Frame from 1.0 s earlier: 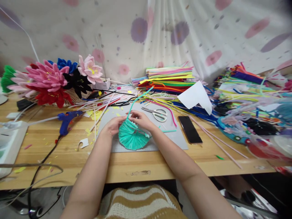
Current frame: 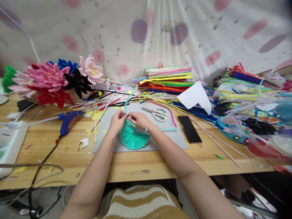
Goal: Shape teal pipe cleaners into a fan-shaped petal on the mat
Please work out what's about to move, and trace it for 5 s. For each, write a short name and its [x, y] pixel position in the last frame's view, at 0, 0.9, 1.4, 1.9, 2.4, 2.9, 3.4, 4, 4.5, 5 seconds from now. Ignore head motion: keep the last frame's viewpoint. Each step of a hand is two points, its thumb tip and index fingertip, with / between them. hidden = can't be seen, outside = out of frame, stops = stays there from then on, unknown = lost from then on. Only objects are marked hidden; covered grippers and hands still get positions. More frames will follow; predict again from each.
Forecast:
teal pipe cleaner fan petal: [134, 137] [136, 136] [139, 136] [138, 131] [137, 132] [136, 121] [138, 116] [134, 117] stops
single teal pipe cleaner: [165, 130] [165, 130] [155, 122] [147, 116] [289, 66] hidden hidden [148, 119] stops
left hand: [127, 116]/[125, 115] [127, 115]/[126, 115] [134, 118]/[131, 117] [131, 113]/[128, 111] [125, 112]/[122, 111] [124, 108]/[122, 108] [127, 107]/[124, 107] [121, 107]/[119, 106] stops
right hand: [129, 119]/[126, 117] [131, 119]/[128, 120] [131, 120]/[131, 119] [164, 120]/[162, 122] [231, 96]/[235, 93] [247, 90]/[253, 87] unknown

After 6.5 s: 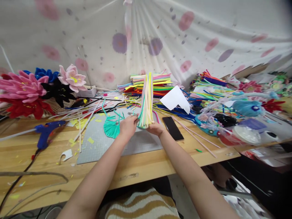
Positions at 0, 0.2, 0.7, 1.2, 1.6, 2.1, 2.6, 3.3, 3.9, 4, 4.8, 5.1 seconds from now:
bundle of pastel pipe cleaners: [146, 102] [146, 110] [153, 107] [155, 107] [156, 105] [187, 98] [178, 101] [156, 105] [155, 107] [155, 107] [164, 105] [175, 103]
small bunch of teal pipe cleaners: hidden hidden hidden hidden hidden hidden hidden [153, 113] [152, 116] [152, 116] [144, 123] [125, 128]
left hand: [137, 120]/[138, 121] [136, 122]/[136, 124] [138, 123]/[137, 127] [141, 125]/[141, 128] [140, 128]/[139, 132] [113, 139]/[110, 143] [105, 132]/[104, 131] [145, 129]/[141, 128] [144, 131]/[141, 132] [144, 130]/[140, 130] [127, 136]/[125, 138] [105, 139]/[104, 140]
right hand: [149, 124]/[140, 117] [159, 107]/[145, 109] [151, 112]/[147, 107] [153, 114]/[148, 107] [152, 113]/[150, 107] [178, 104]/[179, 100] [170, 107]/[169, 103] [154, 117]/[149, 111] [153, 118]/[147, 112] [153, 118]/[146, 112] [158, 109]/[159, 107] [169, 106]/[169, 103]

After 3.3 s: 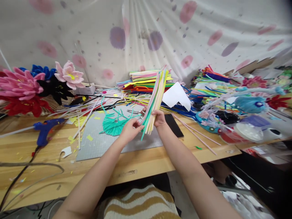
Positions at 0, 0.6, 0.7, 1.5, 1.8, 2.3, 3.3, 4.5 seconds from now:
bundle of pastel pipe cleaners: [155, 102] [154, 104] [154, 104] [163, 102] [174, 100] [161, 102] [166, 102] [148, 99]
small bunch of teal pipe cleaners: [150, 109] [149, 113] [149, 112] [141, 120] [122, 125] [110, 132] stops
teal pipe cleaner strands: hidden hidden hidden hidden hidden hidden [147, 122] [107, 134]
left hand: [143, 126]/[140, 126] [143, 128]/[140, 129] [142, 127]/[139, 127] [125, 133]/[124, 135] [104, 136]/[103, 137] [113, 123]/[113, 122] [140, 132]/[136, 132] [139, 123]/[137, 118]
right hand: [153, 114]/[148, 108] [152, 115]/[146, 109] [152, 115]/[145, 109] [158, 106]/[158, 103] [169, 103]/[169, 99] [163, 108]/[158, 101] [164, 108]/[163, 100] [146, 111]/[146, 105]

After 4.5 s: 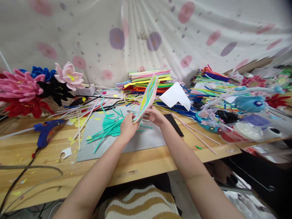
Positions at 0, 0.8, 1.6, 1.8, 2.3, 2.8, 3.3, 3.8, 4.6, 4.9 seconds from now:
bundle of pastel pipe cleaners: [147, 99] [144, 106] [148, 105] [148, 105] [147, 106] [146, 104] [144, 105] [146, 101] [157, 104] [167, 103]
small bunch of teal pipe cleaners: hidden hidden hidden hidden hidden hidden hidden [142, 116] [128, 121] [119, 125]
left hand: [138, 123]/[136, 119] [134, 120]/[132, 116] [141, 130]/[138, 123] [143, 129]/[138, 121] [138, 129]/[139, 120] [138, 126]/[138, 124] [135, 124]/[135, 124] [138, 125]/[136, 125] [109, 134]/[108, 135] [97, 136]/[98, 136]
right hand: [145, 112]/[145, 106] [145, 120]/[142, 109] [145, 117]/[144, 109] [143, 116]/[142, 109] [145, 119]/[140, 111] [142, 118]/[142, 107] [141, 119]/[140, 109] [141, 120]/[141, 109] [152, 111]/[153, 105] [159, 109]/[161, 103]

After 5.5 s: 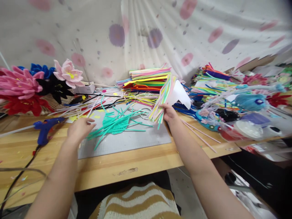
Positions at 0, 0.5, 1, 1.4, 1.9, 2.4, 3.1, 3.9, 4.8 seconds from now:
bundle of pastel pipe cleaners: [164, 100] [145, 101] [144, 106] [147, 109] [158, 100] [157, 99] [162, 93] [142, 108] [156, 97]
single teal pipe cleaner: hidden hidden hidden [139, 123] [139, 123] [134, 124] [117, 127] hidden hidden
left hand: [99, 124]/[97, 122] [144, 120]/[143, 113] [142, 122]/[143, 116] [139, 119]/[137, 117] [135, 130]/[132, 133] [125, 127]/[123, 131] [93, 129]/[90, 122] [134, 122]/[140, 118] [142, 124]/[144, 113]
right hand: [158, 107]/[159, 100] [145, 111]/[146, 103] [146, 115]/[146, 104] [144, 113]/[152, 102] [152, 107]/[165, 98] [151, 106]/[165, 98] [155, 102]/[169, 91] [144, 114]/[147, 100] [142, 109]/[142, 105]

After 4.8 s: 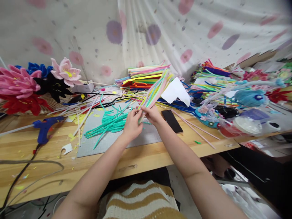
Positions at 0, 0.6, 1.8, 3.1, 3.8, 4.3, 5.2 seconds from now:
bundle of pastel pipe cleaners: [154, 94] [145, 101] [149, 97] [171, 97] [144, 101] [142, 104] [143, 105]
single teal pipe cleaner: hidden hidden [148, 104] [113, 122] [108, 125] stops
left hand: [141, 121]/[143, 111] [139, 120]/[134, 111] [140, 120]/[140, 118] [92, 130]/[90, 131] [145, 118]/[141, 113] [137, 121]/[139, 117] [135, 122]/[139, 117]
right hand: [141, 107]/[141, 103] [141, 117]/[138, 109] [145, 118]/[140, 106] [161, 105]/[162, 96] [147, 113]/[144, 104] [146, 117]/[143, 107] [150, 119]/[146, 112]

